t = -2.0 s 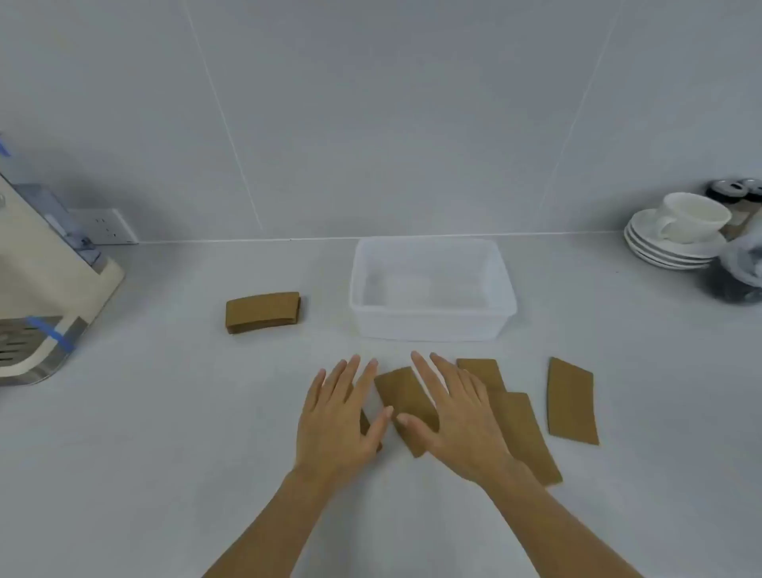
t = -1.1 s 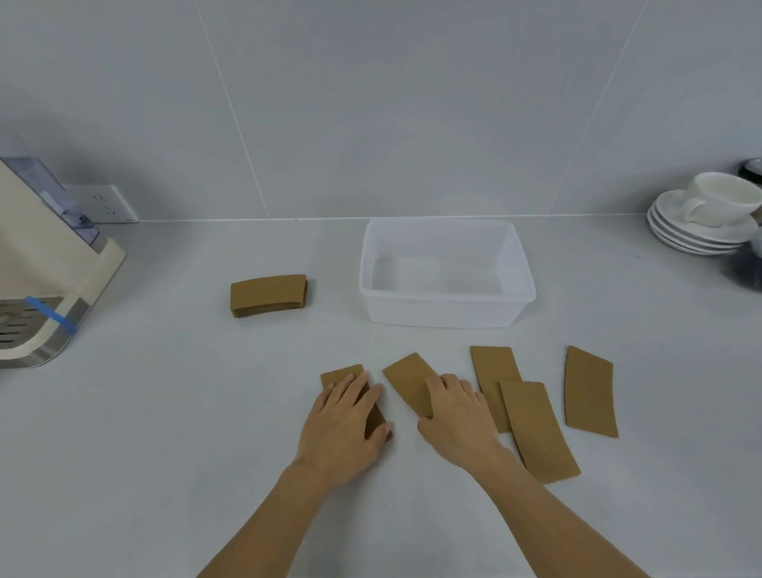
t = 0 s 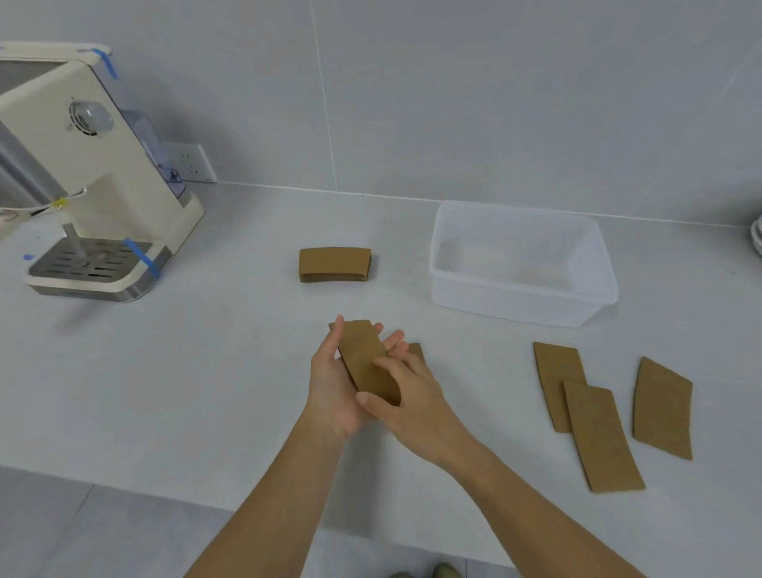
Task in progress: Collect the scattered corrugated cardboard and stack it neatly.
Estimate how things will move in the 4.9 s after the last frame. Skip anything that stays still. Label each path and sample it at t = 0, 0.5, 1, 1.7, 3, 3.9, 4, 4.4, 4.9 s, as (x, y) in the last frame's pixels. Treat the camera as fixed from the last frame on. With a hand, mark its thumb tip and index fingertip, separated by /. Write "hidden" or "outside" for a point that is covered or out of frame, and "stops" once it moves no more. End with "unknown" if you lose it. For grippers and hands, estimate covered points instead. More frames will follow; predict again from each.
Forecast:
brown corrugated cardboard sleeve: (368, 360) (327, 373) (335, 377) (387, 369) hidden hidden hidden hidden hidden
brown corrugated cardboard sleeve: (416, 356) (416, 356) (403, 381) (410, 341) (551, 397) (546, 399) (550, 397) (529, 392) hidden
brown corrugated cardboard sleeve: (602, 437) (602, 437) (602, 437) (602, 437) (576, 421) (581, 383) (568, 366) (514, 364) (515, 391)
left hand: (345, 315)/(388, 327) (298, 325)/(337, 333) (309, 329)/(346, 337) (382, 310)/(421, 322) (516, 342)/(531, 362) (512, 333)/(533, 357) (514, 330)/(537, 355) (512, 333)/(546, 355) (532, 354)/(553, 370)
right hand: (359, 389)/(368, 355) (383, 400)/(420, 364) (410, 402)/(419, 373) (405, 358)/(410, 327) (556, 391)/(589, 367) (578, 401)/(599, 381) (567, 386)/(585, 367) (507, 383)/(522, 355) (508, 402)/(520, 371)

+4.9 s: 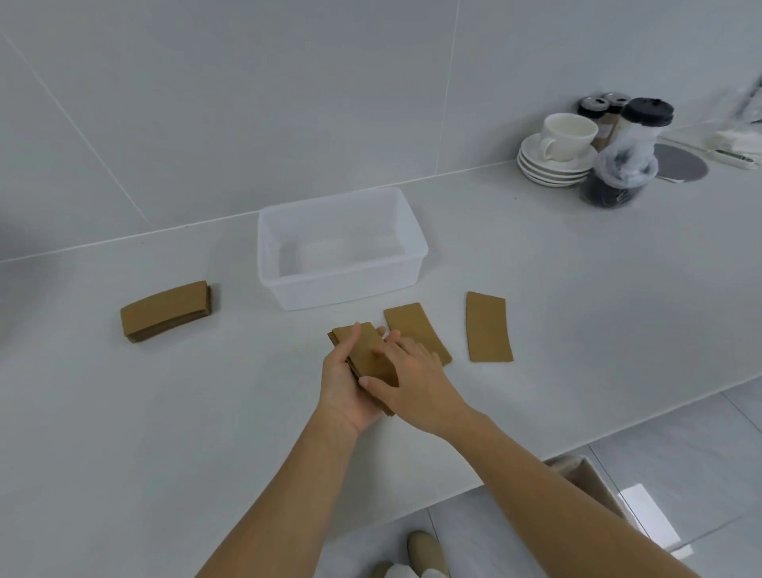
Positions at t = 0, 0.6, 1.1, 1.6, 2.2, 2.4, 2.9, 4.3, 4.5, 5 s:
brown corrugated cardboard sleeve: (373, 360) (399, 364) (387, 363) (375, 350) hidden hidden hidden hidden hidden hidden
brown corrugated cardboard sleeve: (488, 327) (488, 327) (484, 322) (431, 305) (332, 354) (324, 360) (328, 368) (280, 376) (266, 377) hidden
brown corrugated cardboard sleeve: (417, 333) (417, 333) (417, 333) (417, 333) (417, 333) (417, 333) (417, 333) (296, 339) (282, 347) (271, 373)
left hand: (367, 324)/(394, 329) (393, 321)/(408, 328) (378, 321)/(394, 329) (363, 307)/(385, 316) (315, 321)/(347, 326) (313, 330)/(339, 331) (322, 326)/(332, 332) (273, 325)/(313, 325) (260, 328)/(301, 329) (274, 343)/(293, 341)
right hand: (361, 374)/(368, 341) (455, 323)/(482, 310) (472, 342)/(489, 332) (427, 326)/(444, 297) (332, 381)/(341, 340) (325, 389)/(330, 349) (365, 341)/(379, 324) (296, 357)/(316, 321) (282, 372)/(298, 336) (274, 391)/(283, 362)

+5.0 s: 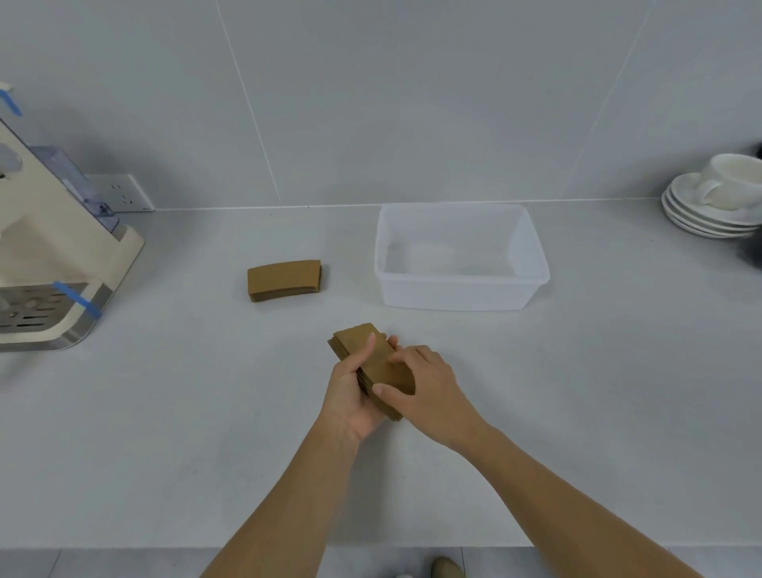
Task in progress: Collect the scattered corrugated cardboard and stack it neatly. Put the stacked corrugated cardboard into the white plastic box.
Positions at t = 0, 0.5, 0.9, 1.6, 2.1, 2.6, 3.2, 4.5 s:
brown corrugated cardboard sleeve: (376, 364) (429, 378) (452, 376) (466, 295) (445, 294) (374, 272) (275, 245) (276, 267)
left hand: (384, 336)/(398, 338) (447, 382)/(456, 355) (470, 380)/(474, 355) (429, 318)/(426, 298) (403, 311)/(401, 289) (337, 289)/(329, 267) (250, 257)/(254, 244) (272, 274)/(261, 282)
right hand: (374, 381)/(384, 355) (434, 323)/(423, 310) (445, 338)/(445, 332) (492, 281)/(492, 273) (468, 277)/(471, 270) (407, 259)/(408, 259) (314, 239)/(314, 246) (289, 272)/(310, 275)

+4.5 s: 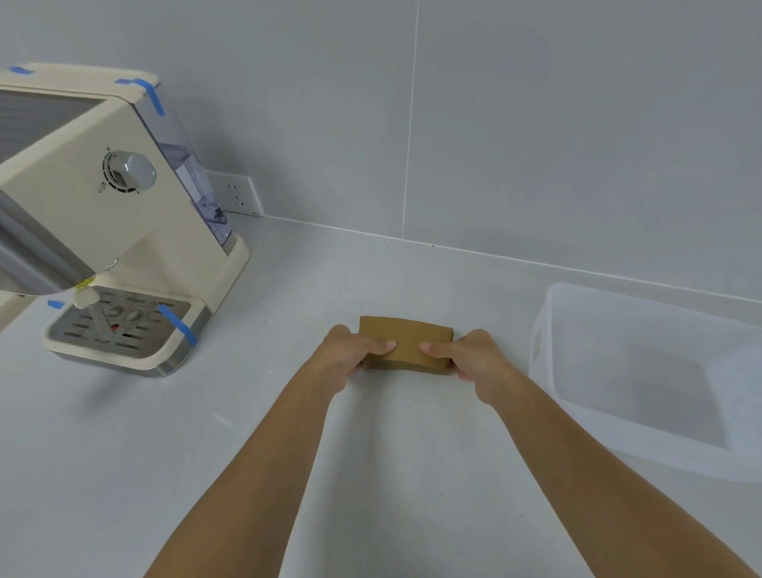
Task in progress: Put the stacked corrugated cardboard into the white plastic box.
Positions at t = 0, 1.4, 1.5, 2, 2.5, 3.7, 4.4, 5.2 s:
stack of brown cardboard sleeves: (406, 355) (405, 348) (407, 340) (409, 342) (408, 353) (409, 358) (428, 302) (721, 316)
left hand: (395, 342)/(373, 339) (365, 316)/(376, 336) (364, 310)/(378, 326) (368, 315)/(386, 325) (370, 330)/(385, 341) (379, 375)/(376, 342) (397, 314)/(383, 275) (647, 313)/(647, 261)
right hand: (417, 346)/(435, 347) (437, 317)/(430, 333) (439, 313)/(430, 322) (437, 315)/(431, 322) (438, 327)/(432, 342) (440, 376)/(442, 337) (466, 318)/(481, 277) (760, 343)/outside

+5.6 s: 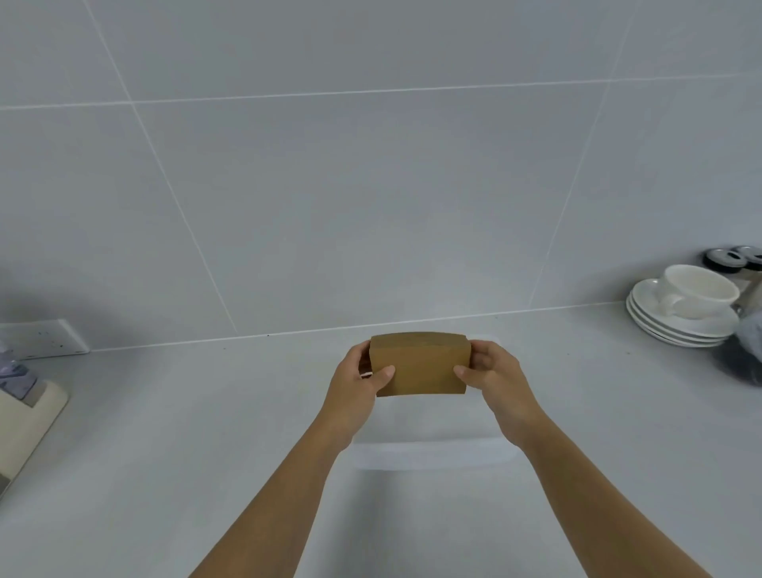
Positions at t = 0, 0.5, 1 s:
stack of brown cardboard sleeves: (419, 364) (417, 383) (416, 382)
left hand: (390, 365)/(383, 341) (390, 380)/(386, 380) (391, 376)/(388, 385)
right hand: (455, 370)/(455, 344) (449, 379)/(444, 377) (444, 377)/(445, 381)

